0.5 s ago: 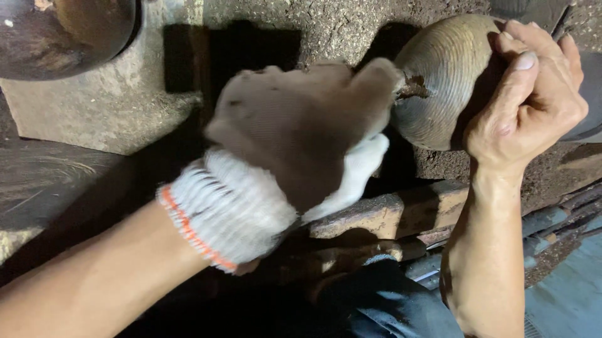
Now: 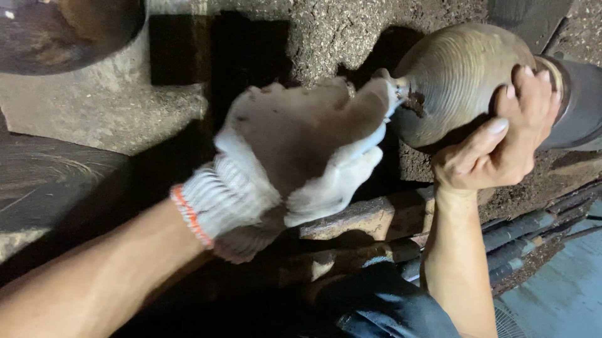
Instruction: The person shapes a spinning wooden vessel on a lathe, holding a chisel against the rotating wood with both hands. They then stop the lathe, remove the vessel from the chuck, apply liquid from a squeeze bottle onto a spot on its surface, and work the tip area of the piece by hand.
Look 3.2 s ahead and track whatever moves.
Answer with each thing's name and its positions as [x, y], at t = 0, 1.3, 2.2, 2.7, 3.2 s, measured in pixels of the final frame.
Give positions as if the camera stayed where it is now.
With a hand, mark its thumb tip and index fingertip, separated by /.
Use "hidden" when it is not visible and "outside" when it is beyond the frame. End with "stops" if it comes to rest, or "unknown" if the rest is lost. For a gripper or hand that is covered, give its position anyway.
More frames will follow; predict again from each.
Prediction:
rounded wooden vessel: [461, 86] [444, 86] stops
small light blue squeeze bottle: [369, 139] [344, 138] [368, 126] [365, 125] [345, 140]
left hand: [357, 142]/[366, 92] [347, 158]/[346, 100] [353, 153]/[354, 128] [342, 154]/[347, 124] [342, 163]/[341, 117]
right hand: [501, 117]/[504, 82] [508, 101]/[504, 72] [480, 99]/[487, 79] [482, 98]/[489, 79] [477, 94]/[485, 75]

